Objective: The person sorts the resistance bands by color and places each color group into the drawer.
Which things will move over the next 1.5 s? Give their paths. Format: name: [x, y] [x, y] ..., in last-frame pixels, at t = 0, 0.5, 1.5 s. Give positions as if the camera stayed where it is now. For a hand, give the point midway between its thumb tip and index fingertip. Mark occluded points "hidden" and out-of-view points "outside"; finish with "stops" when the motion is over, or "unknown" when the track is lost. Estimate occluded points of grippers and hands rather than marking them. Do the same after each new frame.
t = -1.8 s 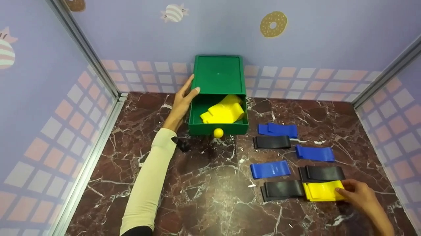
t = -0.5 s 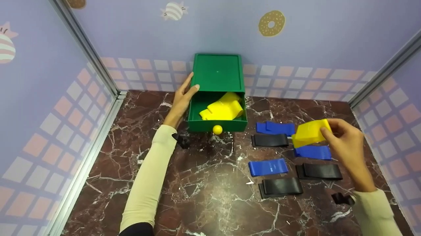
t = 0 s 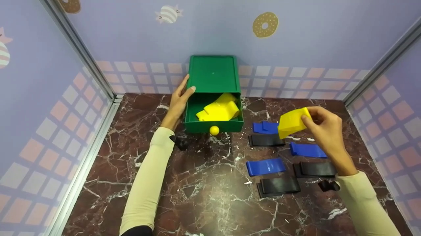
yellow resistance band: [293, 122] [287, 118] [252, 92]
right hand: [299, 111] [293, 107] [258, 79]

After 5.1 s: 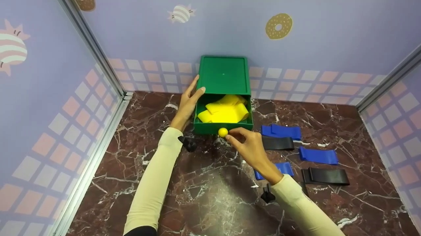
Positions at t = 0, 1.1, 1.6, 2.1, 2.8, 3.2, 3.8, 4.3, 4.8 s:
green top drawer with yellow knob: [223, 123] [221, 113] [222, 105] [222, 101] stops
green middle drawer with yellow knob: hidden hidden [218, 114] [218, 114] [218, 114] [218, 114] [221, 113] [222, 118] [222, 124]
right hand: [224, 132] [217, 117] [218, 108] [219, 104] [220, 102] [224, 113] [219, 113] [219, 120] [220, 133]

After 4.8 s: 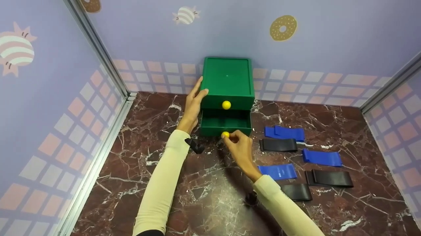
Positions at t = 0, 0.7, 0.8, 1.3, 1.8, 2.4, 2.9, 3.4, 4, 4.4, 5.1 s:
green middle drawer with yellow knob: [226, 126] [225, 134] stops
black resistance band: [297, 192] [297, 192] [297, 192] [297, 192] [297, 192] [297, 192] [297, 192] [297, 192] [297, 194] [302, 193] [299, 169]
right hand: [223, 135] [222, 150] [222, 151] [228, 155] [255, 155] [286, 166] [306, 175] [304, 185] [299, 187] [297, 178] [290, 153]

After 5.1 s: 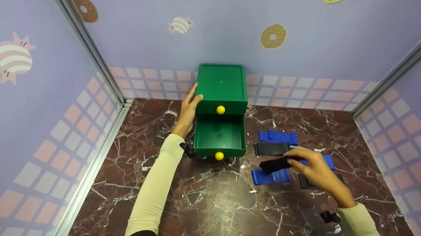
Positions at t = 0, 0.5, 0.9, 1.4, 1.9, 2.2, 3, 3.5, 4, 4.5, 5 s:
black resistance band: [276, 165] [272, 144] [262, 132] [245, 122] [220, 123] [208, 125] [213, 130] [216, 130] [220, 128] stops
right hand: [283, 157] [280, 134] [272, 119] [252, 109] [226, 108] [213, 110] [220, 115] [228, 116] [255, 122] [282, 135] [300, 147]

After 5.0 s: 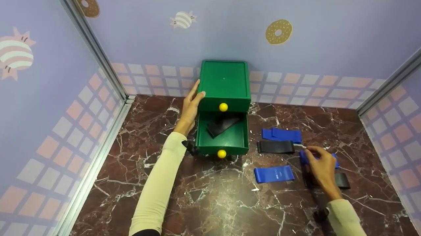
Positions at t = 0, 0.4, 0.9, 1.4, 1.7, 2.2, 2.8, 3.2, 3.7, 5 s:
black resistance band: [341, 180] [341, 180] [341, 180] [341, 180] [330, 184] [330, 179] [320, 164] [312, 155] [296, 140] [236, 121]
right hand: [304, 146] [320, 153] [331, 163] [339, 172] [340, 173] [344, 162] [333, 145] [322, 135] [308, 124] [240, 101]

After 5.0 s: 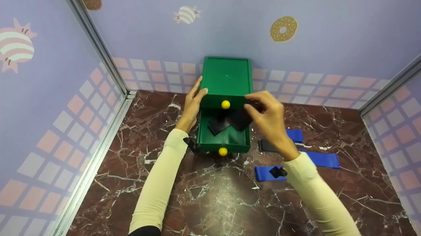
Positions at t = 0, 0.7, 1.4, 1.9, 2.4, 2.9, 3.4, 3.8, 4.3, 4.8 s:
black resistance band: [240, 119] [220, 132] [227, 131] stops
black resistance band: [266, 146] [266, 146] [266, 146] [266, 146] [266, 146] [266, 146] [266, 146] [272, 145] [273, 146] [279, 141]
right hand: [243, 99] [221, 113] [232, 114] [253, 118] [271, 127] [281, 133] [284, 137] [289, 139] [290, 138] [293, 127]

